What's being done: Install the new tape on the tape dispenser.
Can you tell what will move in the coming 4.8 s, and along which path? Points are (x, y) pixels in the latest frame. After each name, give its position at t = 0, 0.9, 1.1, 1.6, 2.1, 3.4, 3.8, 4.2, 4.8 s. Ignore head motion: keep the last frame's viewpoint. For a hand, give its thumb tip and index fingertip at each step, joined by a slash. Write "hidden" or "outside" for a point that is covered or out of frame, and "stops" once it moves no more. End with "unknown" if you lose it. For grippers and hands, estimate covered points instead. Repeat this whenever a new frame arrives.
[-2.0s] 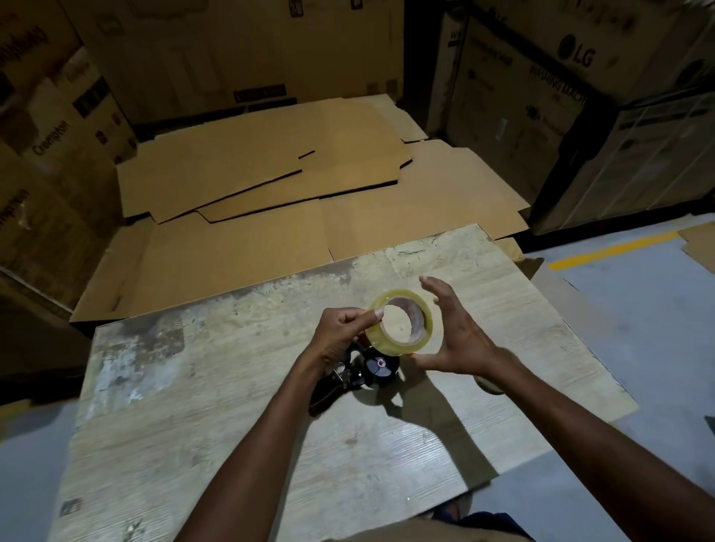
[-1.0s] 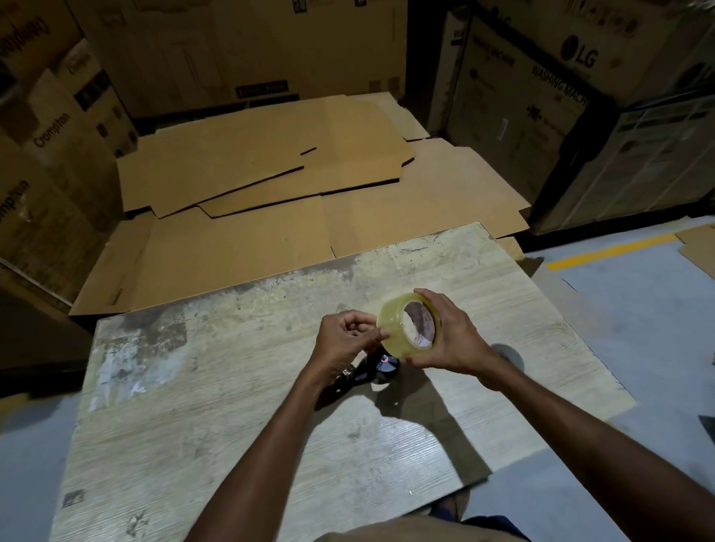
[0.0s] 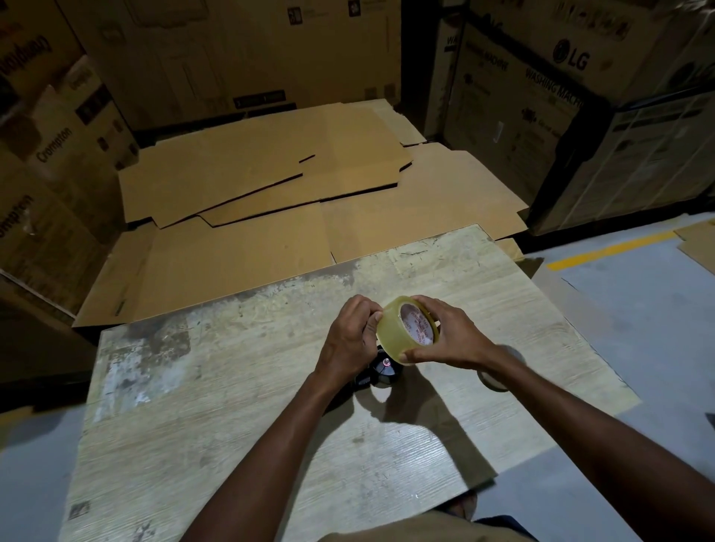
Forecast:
clear yellowish tape roll: (407, 330) (415, 341) (406, 347) (385, 353) (384, 357) (389, 361) stops
black handheld tape dispenser: (364, 377) (354, 369) (353, 371) (353, 375) (355, 377) (355, 365) (355, 365) (351, 371) (352, 385)
left hand: (376, 310)/(376, 314) (337, 349)/(336, 360) (338, 355)/(334, 375) (343, 369)/(343, 369) (358, 353)/(345, 371) (374, 353)/(349, 348) (376, 355)/(346, 349) (339, 346)/(343, 363) (326, 369)/(330, 362)
right hand: (400, 354)/(407, 298) (405, 368)/(422, 322) (397, 374)/(417, 323) (375, 384)/(391, 324) (374, 387)/(391, 325) (408, 349)/(413, 354) (407, 351)/(412, 357) (413, 353)/(414, 367) (394, 374)/(395, 369)

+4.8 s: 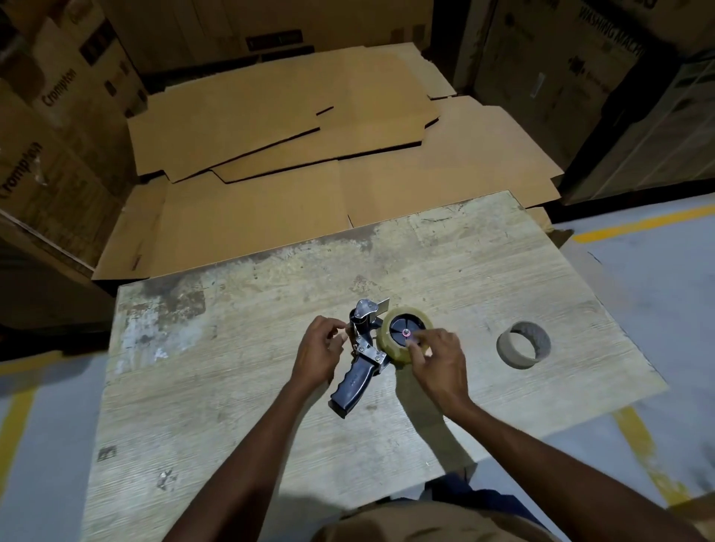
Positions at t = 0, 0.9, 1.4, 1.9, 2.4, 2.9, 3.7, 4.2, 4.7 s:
clear yellowish tape roll: (407, 334) (415, 332) (432, 323) (489, 329) (540, 312) (545, 299) (445, 325) (435, 324) (435, 323)
black handheld tape dispenser: (368, 354) (381, 348) (436, 337) (494, 345) (513, 337) (505, 325) (414, 351) stops
left hand: (341, 337)/(346, 330) (336, 327)/(339, 318) (398, 298)/(409, 284) (451, 308)/(481, 301) (485, 308)/(495, 310) (491, 324)/(494, 315) (359, 343)/(371, 315) (378, 324)/(382, 310) (409, 339)/(407, 331)
right hand: (412, 346)/(413, 341) (386, 341)/(372, 361) (451, 334)/(435, 352) (506, 332)/(490, 361) (535, 329)/(502, 363) (533, 318)/(505, 347) (431, 347)/(412, 394) (417, 348)/(427, 387) (416, 354)/(403, 381)

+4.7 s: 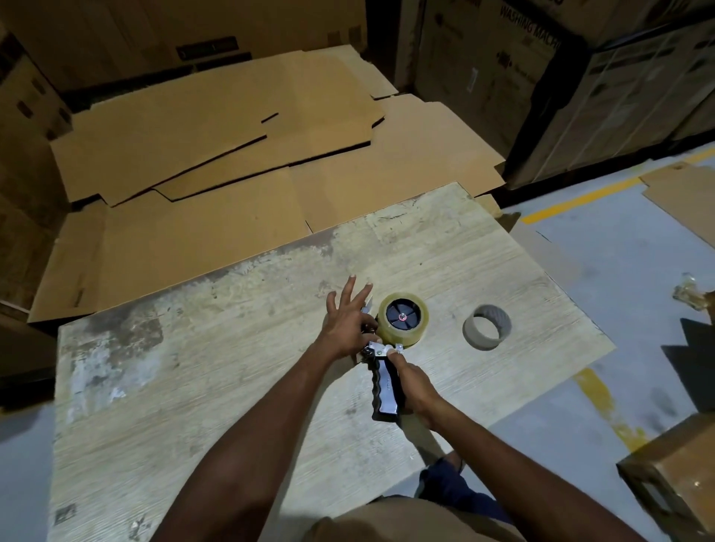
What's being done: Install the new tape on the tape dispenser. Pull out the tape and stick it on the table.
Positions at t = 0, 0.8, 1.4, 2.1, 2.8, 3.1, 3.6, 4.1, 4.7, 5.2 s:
clear yellowish tape roll: (402, 318) (405, 316) (413, 309) (430, 303) (417, 314) (420, 316) (411, 322) (412, 315) (421, 319) (404, 318)
black handheld tape dispenser: (382, 353) (391, 354) (402, 344) (420, 332) (425, 331) (428, 332) (426, 339) (426, 331) (419, 323) (415, 326)
left hand: (380, 338)/(377, 330) (383, 332)/(382, 335) (390, 330)/(389, 335) (385, 323)/(377, 329) (381, 314)/(375, 320) (374, 318)/(371, 324) (371, 321)/(371, 319) (373, 313)/(374, 310) (373, 306)/(359, 287) (354, 308)/(345, 295)
right hand: (388, 351)/(379, 380) (393, 343)/(383, 376) (416, 328)/(404, 368) (438, 315)/(429, 355) (439, 315)/(438, 349) (442, 316)/(439, 351) (438, 319)/(438, 359) (431, 319)/(452, 349) (418, 305)/(443, 339) (428, 300)/(422, 347)

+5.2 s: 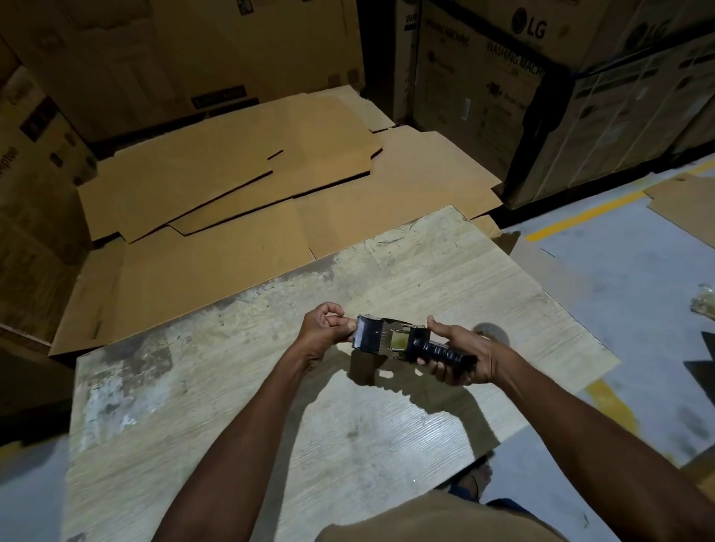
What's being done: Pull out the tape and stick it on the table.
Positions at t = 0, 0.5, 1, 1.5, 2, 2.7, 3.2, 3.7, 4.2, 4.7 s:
clear yellowish tape roll: (399, 338) (410, 329) (422, 319) (499, 329) (633, 368) outside outside outside outside (684, 448)
black handheld tape dispenser: (410, 345) (415, 355) (420, 364) (506, 389) (641, 444) outside outside outside outside (704, 540)
left hand: (352, 330)/(343, 318) (335, 361)/(330, 353) (327, 376)/(329, 368) (400, 387)/(423, 415) (536, 426)/(576, 447) (578, 463)/(611, 502) (618, 503)/(628, 507) (586, 499)/(619, 513) (581, 510)/(593, 498) (527, 492)/(556, 492)

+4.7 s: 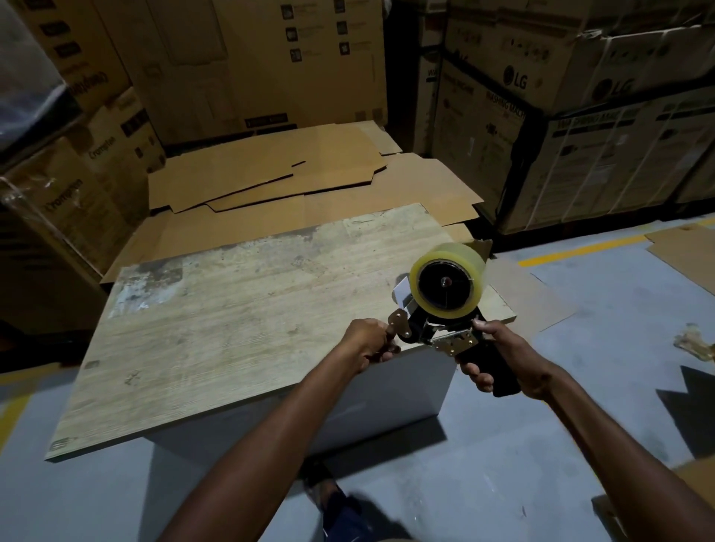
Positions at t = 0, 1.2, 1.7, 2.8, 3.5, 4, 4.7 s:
clear yellowish tape roll: (447, 282) (446, 352) (437, 358) (429, 354) (429, 366) (426, 372) (475, 385)
black handheld tape dispenser: (454, 340) (433, 391) (424, 394) (425, 390) (426, 405) (418, 407) (451, 416)
left hand: (379, 340)/(394, 336) (390, 334)/(390, 328) (397, 337)/(396, 323) (377, 369)/(393, 335) (376, 371)/(391, 333) (371, 371)/(391, 333) (370, 375)/(390, 330)
right hand: (473, 320)/(461, 363) (445, 392)/(427, 400) (432, 394)/(420, 407) (431, 385)/(420, 414) (434, 406)/(429, 438) (425, 403)/(414, 433) (471, 417)/(438, 436)

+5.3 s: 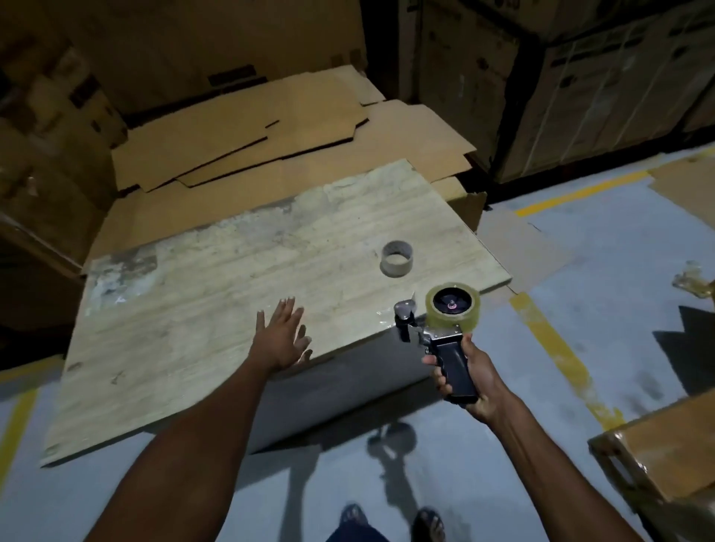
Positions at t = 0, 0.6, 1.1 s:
clear yellowish tape roll: (452, 306) (314, 220) (324, 232)
black handheld tape dispenser: (439, 336) (310, 247) (312, 255)
left hand: (308, 335)/(299, 306) (245, 271)/(229, 252) (257, 278)/(243, 259)
right hand: (465, 331)/(425, 355) (299, 260)/(310, 269) (304, 269)/(314, 279)

